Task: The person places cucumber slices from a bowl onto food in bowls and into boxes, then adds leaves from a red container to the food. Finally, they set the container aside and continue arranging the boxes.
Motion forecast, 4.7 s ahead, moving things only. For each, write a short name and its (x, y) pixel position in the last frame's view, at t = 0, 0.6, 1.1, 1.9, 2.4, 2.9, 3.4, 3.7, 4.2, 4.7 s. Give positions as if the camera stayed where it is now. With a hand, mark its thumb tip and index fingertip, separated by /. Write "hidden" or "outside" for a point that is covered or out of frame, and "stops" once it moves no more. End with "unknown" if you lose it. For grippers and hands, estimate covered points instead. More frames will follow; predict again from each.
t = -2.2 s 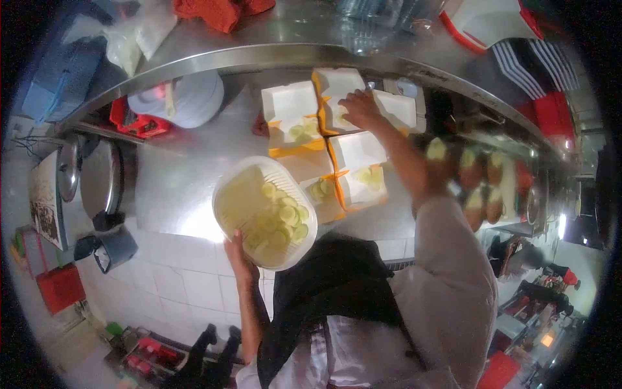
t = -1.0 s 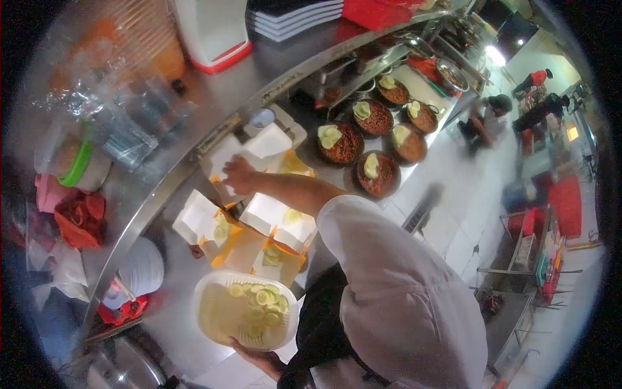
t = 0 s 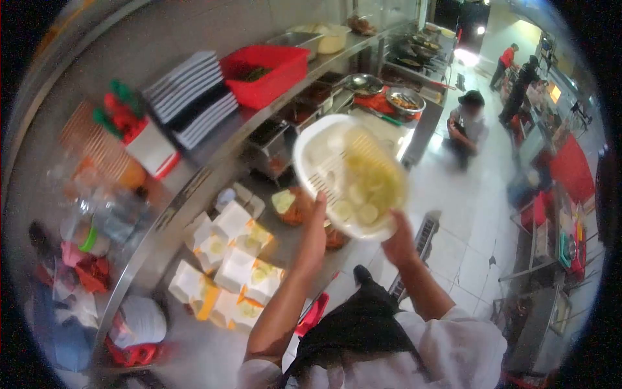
white plastic basket of cucumber slices: (351, 177) (366, 31) (331, 44) stops
red plastic container of leaves: (264, 75) (264, 75) (264, 75) (267, 77) (290, 79) (332, 174) (300, 250) (299, 255) (312, 235) (330, 198)
green leaf sprig: hidden hidden hidden hidden hidden hidden hidden hidden (295, 198) (325, 157)
left hand: (315, 191)/(313, 186) (348, 276)/(344, 276) (386, 315)/(387, 317) (337, 294)/(333, 294) (310, 241)/(304, 237) (316, 198)/(302, 196) (312, 276)/(290, 280) (307, 282)/(289, 282) (313, 265)/(294, 261) (335, 218)/(317, 224)
right hand: (374, 224)/(383, 205) (384, 33)/(375, 22) (329, 36)/(329, 22) (284, 75)/(286, 58) (323, 90)/(330, 78) (382, 182)/(380, 173) (312, 233)/(296, 228) (311, 237)/(292, 232) (306, 195)/(303, 191) (325, 149)/(324, 151)

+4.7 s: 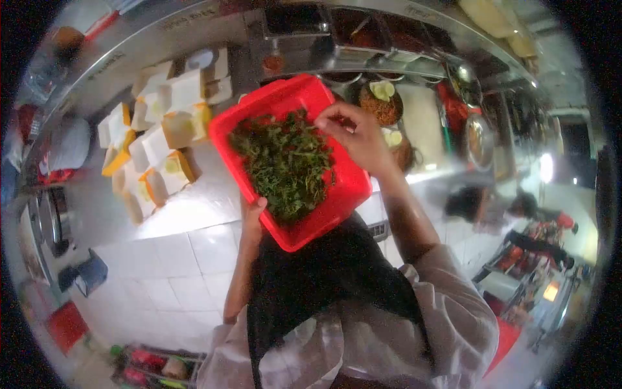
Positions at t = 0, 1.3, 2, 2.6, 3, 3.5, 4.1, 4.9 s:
red plastic container of leaves: (290, 160) (293, 168) (288, 162) (297, 165) (273, 163) (269, 174) (270, 165) (265, 172)
green leaf sprig: (311, 126) (383, 89) stops
green leaf sprig: hidden hidden hidden (341, 140) (419, 147) (391, 135) stops
left hand: (263, 195)/(249, 174) (274, 208)/(273, 199) (276, 197)/(251, 177) (270, 195)/(253, 170) (243, 195)/(247, 186) (244, 210)/(243, 193) (255, 207)/(236, 194) (247, 207)/(233, 187)
right hand: (320, 119)/(319, 117) (387, 91)/(390, 89) (319, 146)/(321, 143) (354, 133)/(350, 135) (415, 136)/(414, 130) (400, 120)/(400, 109) (300, 149)/(298, 137) (286, 192)/(292, 180)

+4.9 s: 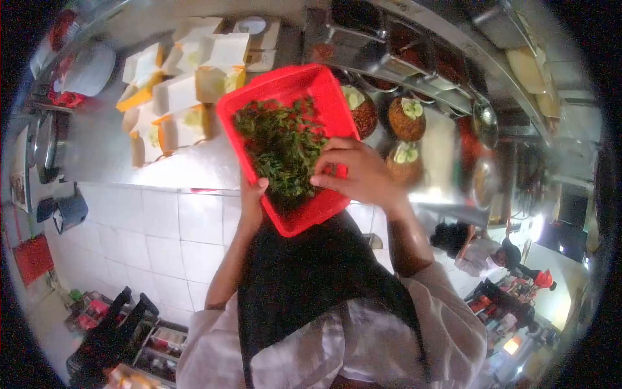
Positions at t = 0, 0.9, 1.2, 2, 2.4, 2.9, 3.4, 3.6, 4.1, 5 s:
red plastic container of leaves: (289, 148) (265, 143) (252, 143) (250, 148) (254, 147) (262, 147) (265, 148) (256, 147) (246, 153) (252, 149)
green leaf sprig: hidden (382, 128) (366, 155) (359, 151) stops
green leaf sprig: hidden hidden hidden hidden hidden hidden (313, 121) (359, 106) (349, 99) (348, 97)
left hand: (264, 176)/(252, 154) (226, 171)/(236, 163) (218, 173)/(227, 161) (211, 176)/(223, 165) (214, 175)/(226, 168) (235, 181)/(225, 163) (235, 178)/(225, 159) (224, 177)/(220, 162) (213, 187)/(219, 172) (230, 182)/(219, 162)
right hand: (316, 168)/(323, 160) (398, 124)/(394, 116) (377, 152)/(379, 153) (365, 161)/(372, 156) (368, 151)/(369, 146) (295, 149)/(294, 139) (313, 129)/(313, 125) (361, 109)/(361, 106) (350, 97)/(352, 98) (278, 150)/(279, 134)

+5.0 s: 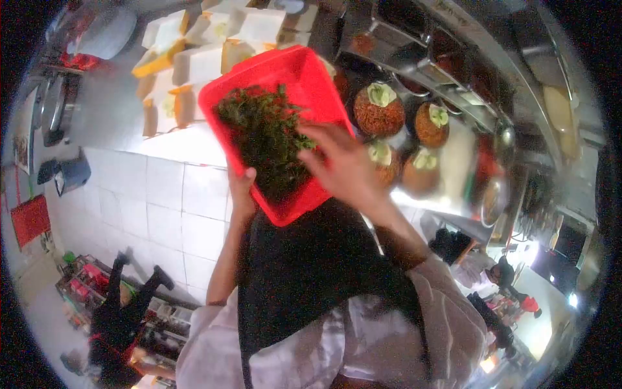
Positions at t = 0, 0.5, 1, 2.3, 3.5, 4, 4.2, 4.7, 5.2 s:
red plastic container of leaves: (277, 133) (284, 138) (275, 136) (253, 144) (253, 144) (303, 136) (307, 135) (295, 135) (260, 147)
green leaf sprig: hidden (305, 137) (394, 100) (381, 96) stops
green leaf sprig: hidden hidden hidden hidden hidden hidden (347, 134) (418, 126) (444, 127)
left hand: (250, 167)/(239, 142) (254, 167)/(242, 142) (239, 167)/(239, 150) (216, 186)/(226, 166) (217, 188)/(227, 168) (258, 166)/(263, 151) (269, 161)/(263, 146) (254, 164)/(259, 154) (222, 183)/(234, 166)
right hand: (311, 142)/(314, 126) (312, 144)/(313, 136) (396, 101)/(394, 99) (390, 97)/(394, 93) (390, 103)/(395, 99) (336, 156)/(335, 148) (360, 143)/(356, 133) (427, 128)/(423, 123) (454, 129)/(457, 125)

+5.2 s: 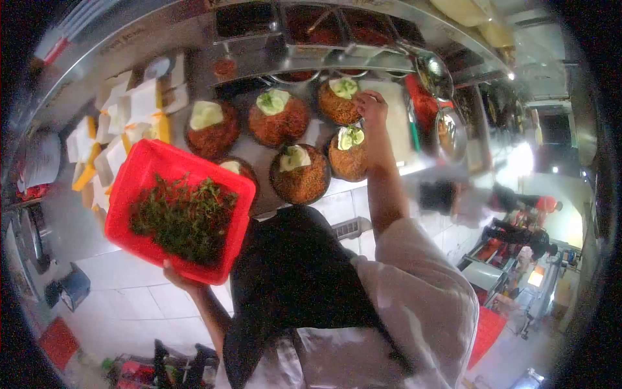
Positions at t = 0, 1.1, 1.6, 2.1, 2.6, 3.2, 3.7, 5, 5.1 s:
red plastic container of leaves: (181, 211) (183, 211) (179, 214) (164, 220) (149, 224) (134, 236) hidden (139, 238) (140, 237)
green leaf sprig: hidden hidden hidden (176, 221) (148, 202) (219, 176) stops
left hand: (163, 257)/(171, 236) (168, 263)/(172, 242) (169, 267)/(174, 258) (160, 262)/(155, 241) (140, 261)/(139, 243) (125, 271)/(128, 250) unknown
right hand: (363, 92)/(365, 87) (353, 90)/(353, 80) (344, 86)/(346, 76) (181, 217)/(180, 207) (146, 192)/(146, 195) (219, 168)/(223, 167) (216, 172)/(222, 162) (218, 175)/(219, 169) (220, 175)/(221, 170)

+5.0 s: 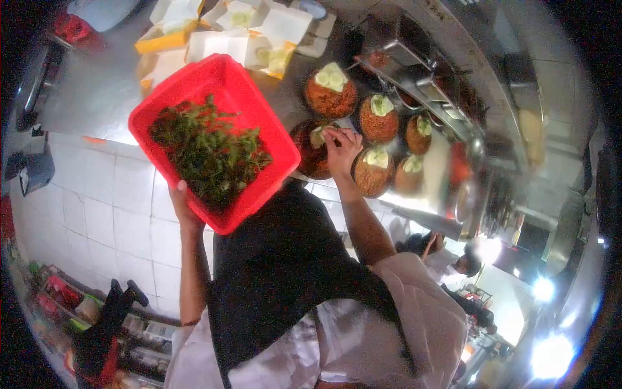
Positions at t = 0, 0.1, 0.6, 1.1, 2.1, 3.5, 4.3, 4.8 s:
red plastic container of leaves: (214, 143) (214, 142) (214, 143) (218, 143) (226, 144) (241, 146) (229, 139) (235, 141)
green leaf sprig: hidden hidden hidden hidden hidden (278, 125) (270, 137) (319, 123)
left hand: (181, 178)/(182, 157) (181, 178)/(181, 158) (181, 181)/(184, 159) (181, 180)/(189, 163) (186, 180)/(194, 163) (210, 179)/(203, 152) (195, 169)/(198, 153) (199, 173)/(199, 154)
right hand: (324, 133)/(328, 129) (325, 135)/(329, 131) (329, 135)/(332, 119) (334, 145)/(341, 131) (330, 134)/(337, 122) (287, 140)/(288, 133) (292, 143)/(291, 122) (317, 142)/(320, 115)

